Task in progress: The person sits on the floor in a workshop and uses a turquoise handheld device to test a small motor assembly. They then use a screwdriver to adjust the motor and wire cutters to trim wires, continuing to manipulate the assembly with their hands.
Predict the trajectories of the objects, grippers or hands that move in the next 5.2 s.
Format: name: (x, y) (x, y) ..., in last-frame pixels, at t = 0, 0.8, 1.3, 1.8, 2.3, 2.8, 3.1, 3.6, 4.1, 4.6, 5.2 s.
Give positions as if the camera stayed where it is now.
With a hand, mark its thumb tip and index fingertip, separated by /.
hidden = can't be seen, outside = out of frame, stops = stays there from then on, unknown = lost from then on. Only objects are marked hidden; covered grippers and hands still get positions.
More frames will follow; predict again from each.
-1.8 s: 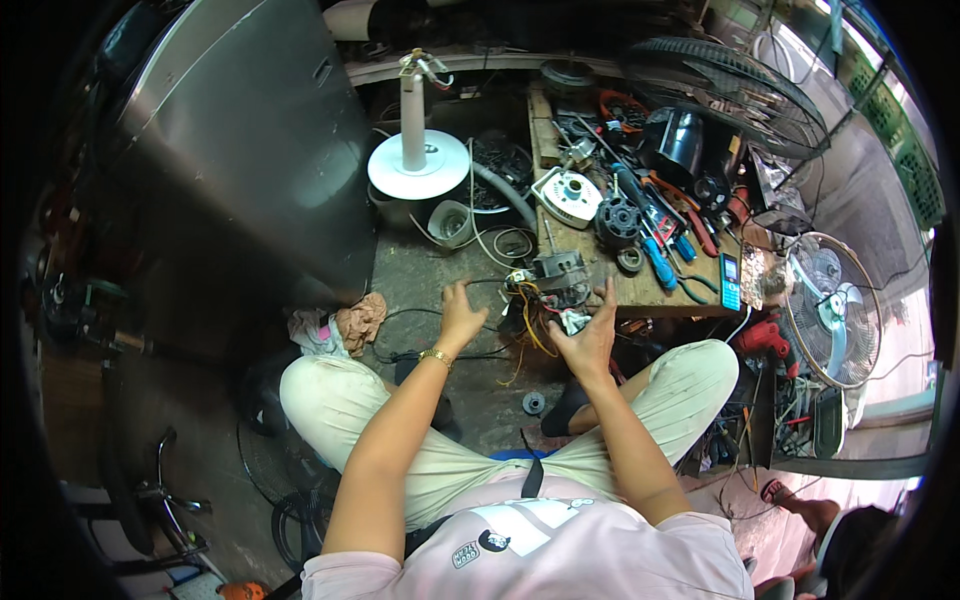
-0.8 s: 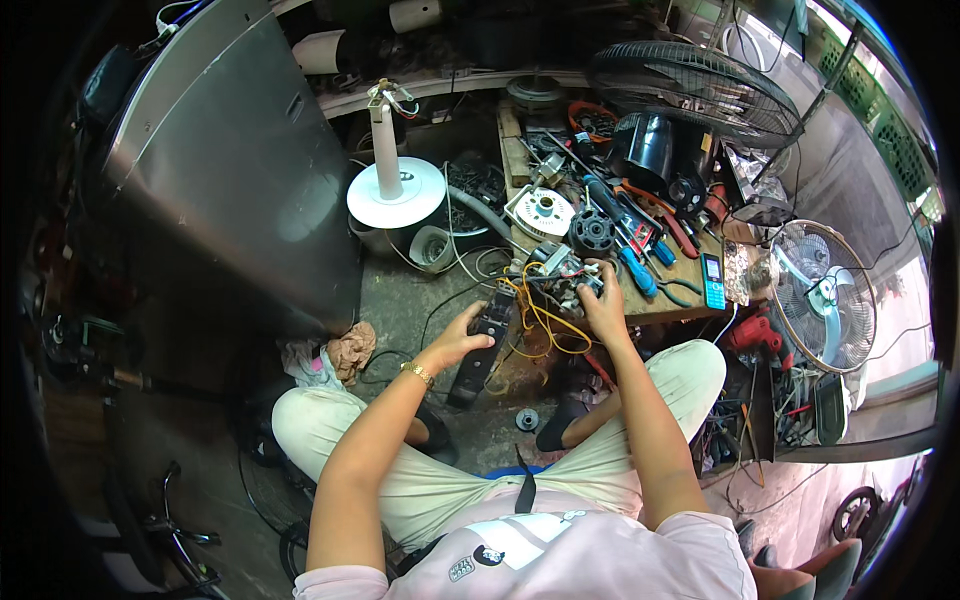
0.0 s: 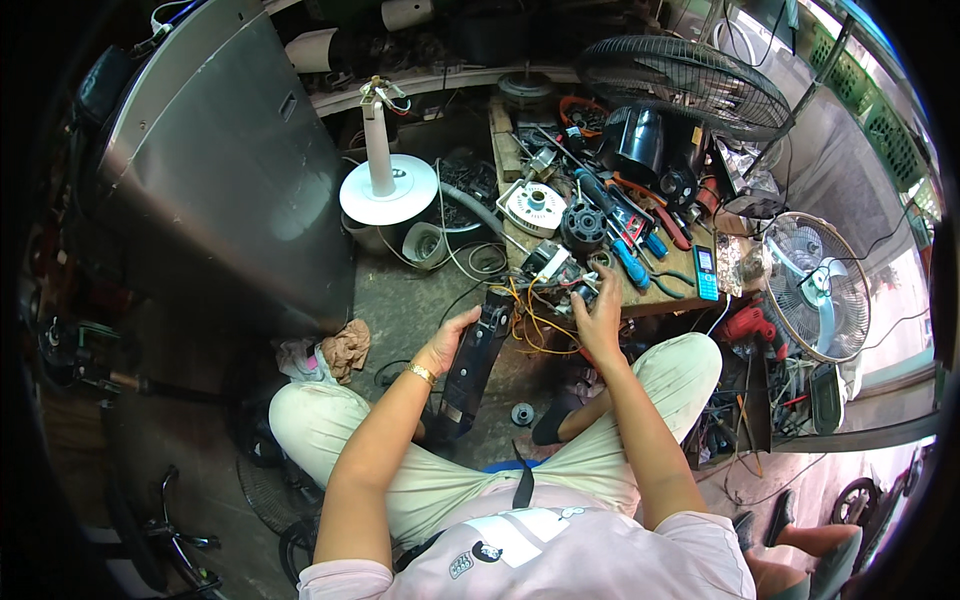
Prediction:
long black plastic switch housing: (474, 361) (486, 363) (490, 365) (495, 367) (484, 372) (486, 372) (488, 371) (484, 369) (489, 368) (504, 377) (509, 350)
long screwdriver with blue and black handle: (583, 177) (583, 177) (583, 177) (603, 157) (755, 292) (591, 379) (594, 378) (598, 374) (607, 360) (613, 356) (625, 372)
left hand: (477, 305)/(501, 319) (515, 326)/(507, 302) (515, 327)/(502, 300) (522, 320)/(504, 290) (518, 315)/(519, 307) (517, 317)/(518, 312) (518, 316)/(518, 312) (518, 319)/(518, 311) (519, 320)/(520, 311) (523, 321)/(521, 314) (531, 326)/(511, 296)
right hand: (576, 296)/(596, 266) (633, 273)/(644, 256) (583, 193)/(586, 173) (597, 184)/(593, 149) (751, 325)/(752, 288) (614, 404)/(605, 375) (616, 404)/(608, 375) (626, 385)/(611, 371) (627, 377)/(623, 349) (637, 360)/(623, 349) (629, 402)/(623, 376)

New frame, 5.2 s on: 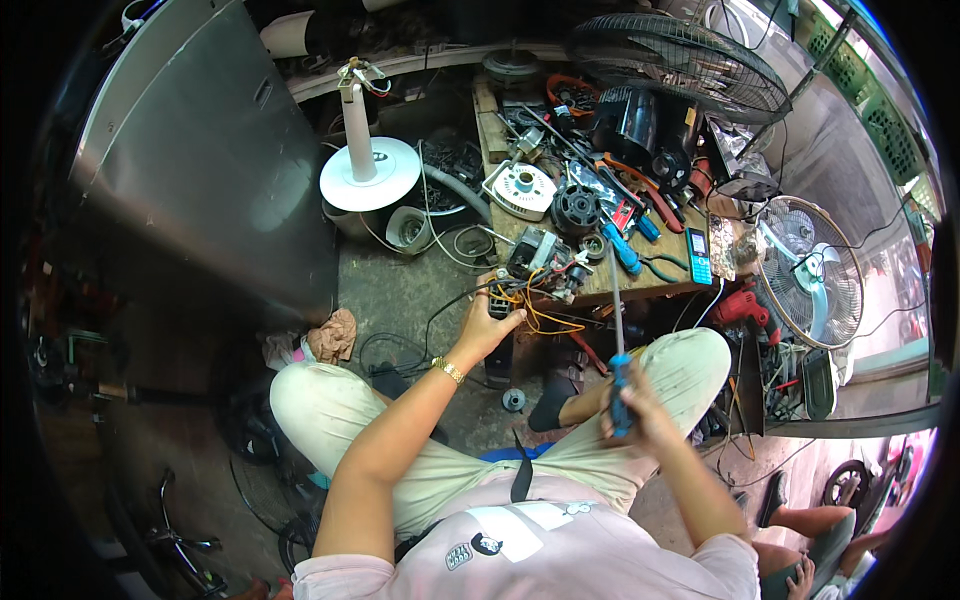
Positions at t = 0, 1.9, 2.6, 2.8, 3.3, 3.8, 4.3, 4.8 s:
small metal fan motor with yellow wires: (540, 255) (544, 242) stops
long black plastic switch housing: (499, 337) (529, 332) stops
long screwdriver with blue and black handle: (619, 360) (570, 366) (575, 363) (583, 360) stops
left hand: (522, 313)/(500, 281) (536, 271)/(545, 217) (535, 271)/(547, 218) (537, 268)/(548, 217) (536, 268)/(546, 216) (537, 266)/(545, 213) (540, 266)/(554, 211) (538, 267)/(566, 241)
right hand: (624, 391)/(617, 363) (575, 385)/(575, 366) (585, 377)/(567, 363) (579, 373)/(590, 350) (582, 384)/(600, 350) (609, 381)/(594, 363) (595, 368)/(588, 375) (586, 352)/(582, 352)

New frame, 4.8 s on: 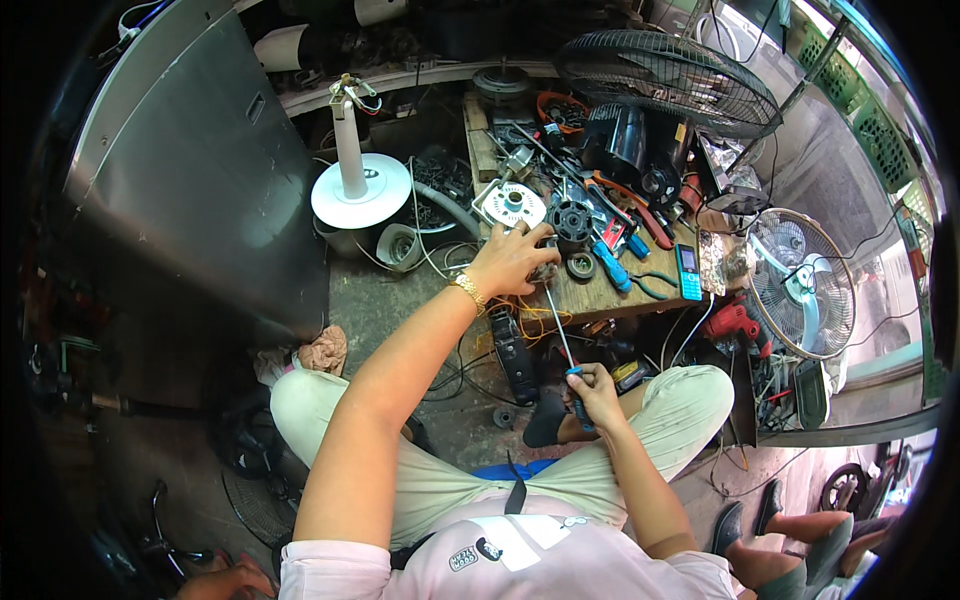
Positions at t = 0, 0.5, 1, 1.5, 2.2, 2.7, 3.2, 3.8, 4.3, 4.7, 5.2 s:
small metal fan motor with yellow wires: (528, 258) (526, 259) (529, 262) (517, 257) (510, 255) (506, 253) (508, 254) (518, 254) (499, 266) (500, 270) (516, 264)
long screwdriver with blue and black handle: (573, 372) (571, 369) (568, 371) (567, 351) (572, 347) (578, 340) (577, 334) (556, 346) (545, 363) (541, 348) (547, 350)
left hand: (525, 286)/(553, 260) (525, 285)/(552, 258) (531, 284)/(556, 275) (536, 284)/(549, 282) (544, 278)/(550, 280) (544, 285)/(546, 279) (549, 287)/(554, 274) (521, 268)/(500, 233) (498, 286)/(472, 224) (499, 292)/(476, 227) (512, 272)/(501, 211)
right hand: (575, 369)/(571, 369) (558, 374)/(564, 350) (558, 354)/(555, 349) (559, 341)/(555, 343) (559, 330)/(564, 334) (567, 322)/(575, 326) (552, 284)/(551, 284) (538, 284)/(537, 293) (533, 307)/(531, 308) (524, 299)/(525, 293) (541, 295)/(537, 295)

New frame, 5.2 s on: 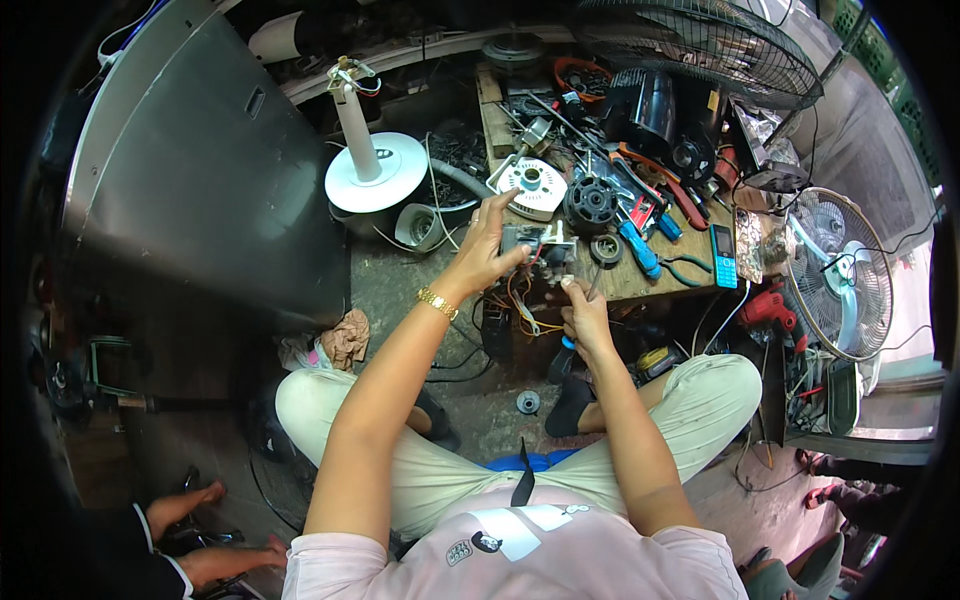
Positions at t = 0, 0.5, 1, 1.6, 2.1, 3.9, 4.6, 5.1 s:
small metal fan motor with yellow wires: (535, 249) (563, 271) (545, 251) (548, 254) stops
long black plastic switch housing: (497, 328) (497, 328) (497, 328) (497, 328) (497, 328) (494, 386) (509, 394) (503, 396)
long screwdriver with blue and black handle: (570, 340) (602, 335) (628, 308) (633, 315) (637, 317) (599, 365) (605, 376) (611, 404)
black power cord: (461, 357) (461, 357) (461, 357) (442, 365) (435, 339) (446, 366) stops
left hand: (532, 257)/(519, 191) (561, 242)/(548, 182) (514, 235)/(497, 206) (488, 297)/(478, 292) (424, 269)/(419, 251) (508, 337)/(479, 284) (495, 302)/(515, 293) (513, 315)/(509, 296)
right hand: (565, 281)/(562, 281) (578, 303)/(594, 287) (557, 280)/(571, 254) (559, 277)/(577, 252) (560, 276)/(578, 250) (542, 334)/(561, 305) (572, 376)/(591, 374) (632, 424)/(623, 381)

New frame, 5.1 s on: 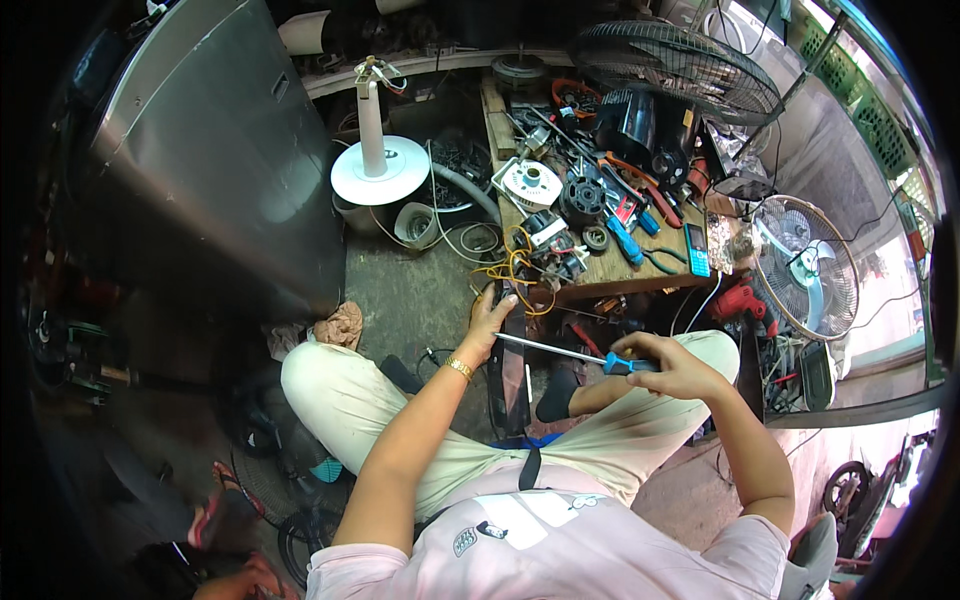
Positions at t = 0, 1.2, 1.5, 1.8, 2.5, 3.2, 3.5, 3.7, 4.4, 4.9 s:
long screwdriver with blue and black handle: (610, 363) (611, 321) (619, 312) (616, 303) (615, 282) (613, 270) (611, 298) (612, 275) (616, 291) (618, 307)
left hand: (513, 296)/(507, 283) (525, 301)/(510, 286) (526, 297)/(520, 289) (525, 295)/(528, 293) (526, 295)/(527, 290) (525, 295)/(525, 294) (523, 296)/(525, 292) (524, 296)/(525, 292) (523, 302)/(516, 281) (522, 306)/(520, 280)
right hand: (631, 378)/(619, 342) (634, 321)/(618, 319) (638, 326)/(624, 296) (635, 301)/(621, 292) (641, 283)/(626, 271) (645, 292)/(618, 273) (641, 294)/(614, 273) (641, 285)/(614, 261) (631, 302)/(644, 279) (624, 320)/(635, 298)

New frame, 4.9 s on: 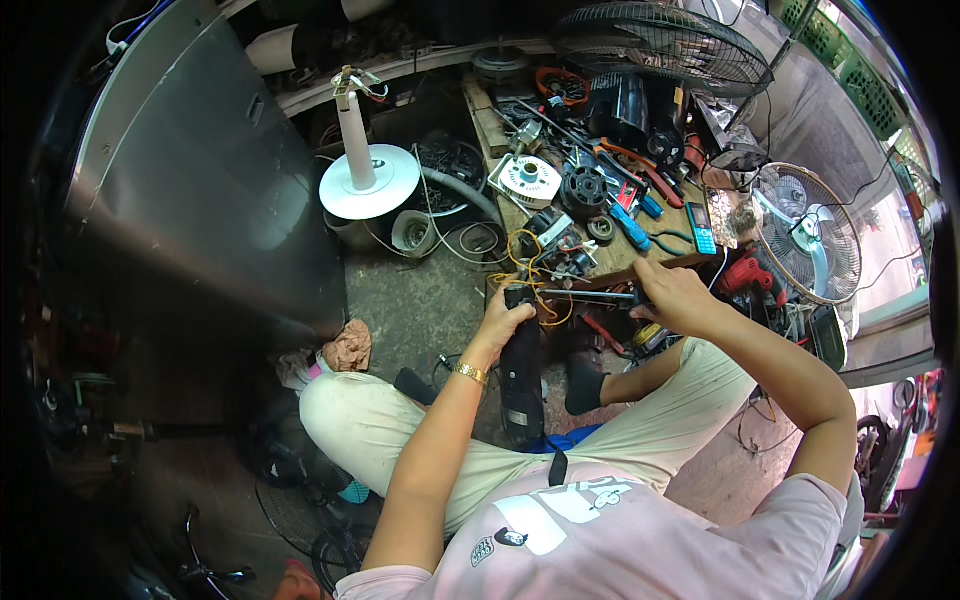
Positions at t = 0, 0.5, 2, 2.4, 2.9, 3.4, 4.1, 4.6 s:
long black plastic switch housing: (521, 366) (525, 374) (524, 356) (522, 359) (520, 348) (512, 347) (511, 311) (517, 315)
long screwdriver with blue and black handle: (631, 297) (626, 306) (566, 284) (534, 248) (541, 262) (541, 253) (548, 244) (541, 263)
left hand: (533, 308)/(527, 280) (542, 313)/(537, 285) (554, 316)/(523, 281) (550, 309)/(519, 277) (547, 306)/(515, 275) (538, 301)/(514, 263) (537, 294)/(497, 269) (545, 293)/(507, 269)
right hand: (639, 310)/(647, 286) (629, 314)/(635, 305) (549, 283)/(545, 271) (509, 252)/(508, 239) (526, 279)/(528, 261) (530, 272)/(516, 255) (519, 260)/(498, 257) (519, 282)/(519, 251)

